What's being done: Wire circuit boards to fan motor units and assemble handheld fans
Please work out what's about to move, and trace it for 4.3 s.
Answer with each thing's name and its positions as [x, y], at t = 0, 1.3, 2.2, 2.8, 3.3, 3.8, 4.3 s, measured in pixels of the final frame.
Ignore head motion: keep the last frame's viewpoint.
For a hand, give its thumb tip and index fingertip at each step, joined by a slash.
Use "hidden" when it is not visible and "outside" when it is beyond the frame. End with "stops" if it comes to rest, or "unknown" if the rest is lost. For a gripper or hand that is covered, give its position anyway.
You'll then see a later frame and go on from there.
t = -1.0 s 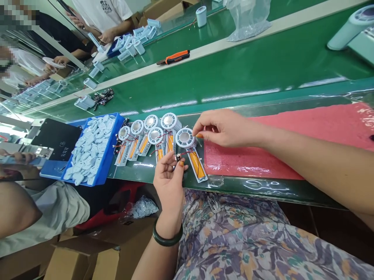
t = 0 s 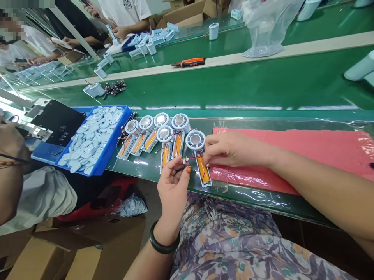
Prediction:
small black circuit board: [182, 165] [188, 162] [192, 160] stops
left hand: [189, 167]/[180, 157] [193, 164]/[183, 157] [197, 163]/[186, 155] [199, 162]/[187, 154] [197, 163]/[188, 154] [198, 162]/[192, 153] [197, 160]/[189, 151]
right hand: [207, 161]/[206, 167] [197, 154]/[194, 157] [198, 151]/[198, 155] [196, 153]/[198, 156] [198, 152]/[198, 155] [197, 152]/[198, 154] [198, 150]/[196, 152]

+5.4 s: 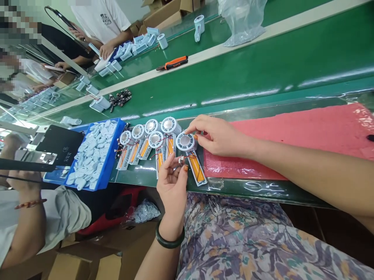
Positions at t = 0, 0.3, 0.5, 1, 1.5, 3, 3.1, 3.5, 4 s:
light blue fan unit with orange battery: [191, 156] [191, 156] [191, 157] [190, 158] [189, 161] [190, 148] [191, 148] [190, 150] [181, 153]
small black circuit board: [180, 163] [181, 163] [181, 165] [176, 174] [179, 182] [177, 178] [178, 180] hidden hidden
left hand: [186, 167]/[173, 155] [187, 167]/[173, 156] [189, 170]/[175, 157] [180, 174]/[171, 163] [188, 180]/[177, 163] [185, 180]/[176, 164] [186, 180]/[177, 164] [194, 177]/[178, 162] [179, 177]/[171, 163]
right hand: [197, 136]/[186, 137] [196, 141]/[181, 136] [198, 146]/[178, 139] [195, 151]/[178, 138] [189, 149]/[176, 138] [194, 142]/[181, 122] [195, 142]/[181, 122] [197, 141]/[182, 127] [195, 143]/[178, 129]

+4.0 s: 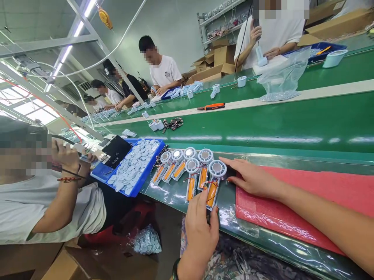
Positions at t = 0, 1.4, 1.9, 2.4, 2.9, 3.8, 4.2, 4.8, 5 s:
light blue fan unit with orange battery: [214, 182] [213, 171] stops
bunch of black circuit boards: [176, 123] [174, 125] [178, 123] [178, 122] [180, 117] [195, 127] [195, 127] [196, 131] [196, 131]
right hand: [229, 176]/[215, 160] [173, 132]/[174, 121] [174, 128]/[181, 119] [176, 126]/[181, 123] [182, 122]/[184, 118] [199, 135]/[196, 125] [199, 133]/[197, 127] [199, 138]/[197, 132] [199, 138]/[197, 132]

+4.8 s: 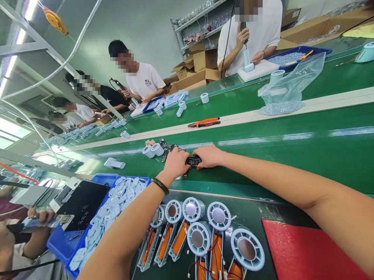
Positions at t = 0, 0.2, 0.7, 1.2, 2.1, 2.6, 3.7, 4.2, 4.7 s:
bunch of black circuit boards: [193, 161] [194, 161] [214, 146] [220, 143] [232, 142] [219, 162] [227, 146] [233, 117] [228, 113]
left hand: [188, 167]/[188, 161] [187, 166]/[192, 158] [190, 174]/[185, 173] [199, 168]/[198, 166] [208, 165]/[212, 159] [174, 162]/[174, 156] [218, 155]/[217, 154] [219, 162]/[214, 155] [218, 171]/[217, 164]
right hand: [198, 169]/[194, 160] [198, 170]/[195, 161] [207, 158]/[206, 147] [211, 153]/[206, 147] [216, 148]/[220, 148] [223, 184]/[206, 154] [209, 147]/[213, 145] [220, 116]/[221, 119] unknown

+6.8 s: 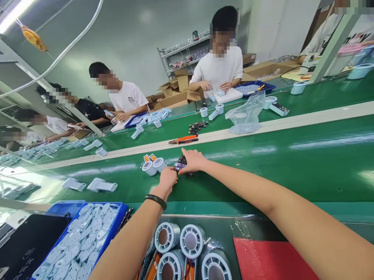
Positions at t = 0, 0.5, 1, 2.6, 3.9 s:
bunch of black circuit boards: [181, 164] [187, 158] [202, 144] [183, 162] outside
left hand: [178, 167]/[176, 169] [185, 168]/[180, 168] [183, 146]/[185, 144] [184, 167]/[185, 161] outside
right hand: [179, 175]/[182, 150] [187, 161]/[185, 148] [203, 148]/[199, 138] unknown

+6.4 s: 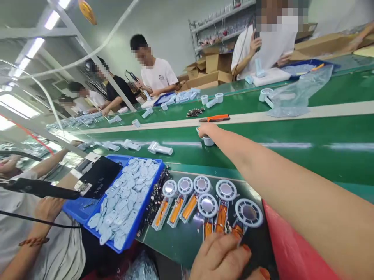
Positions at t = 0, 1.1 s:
pair of light blue fan units: [207, 138] [277, 246]
left hand: [247, 267]/[258, 269] [222, 244]/[236, 232]
right hand: [197, 139]/[201, 135] outside

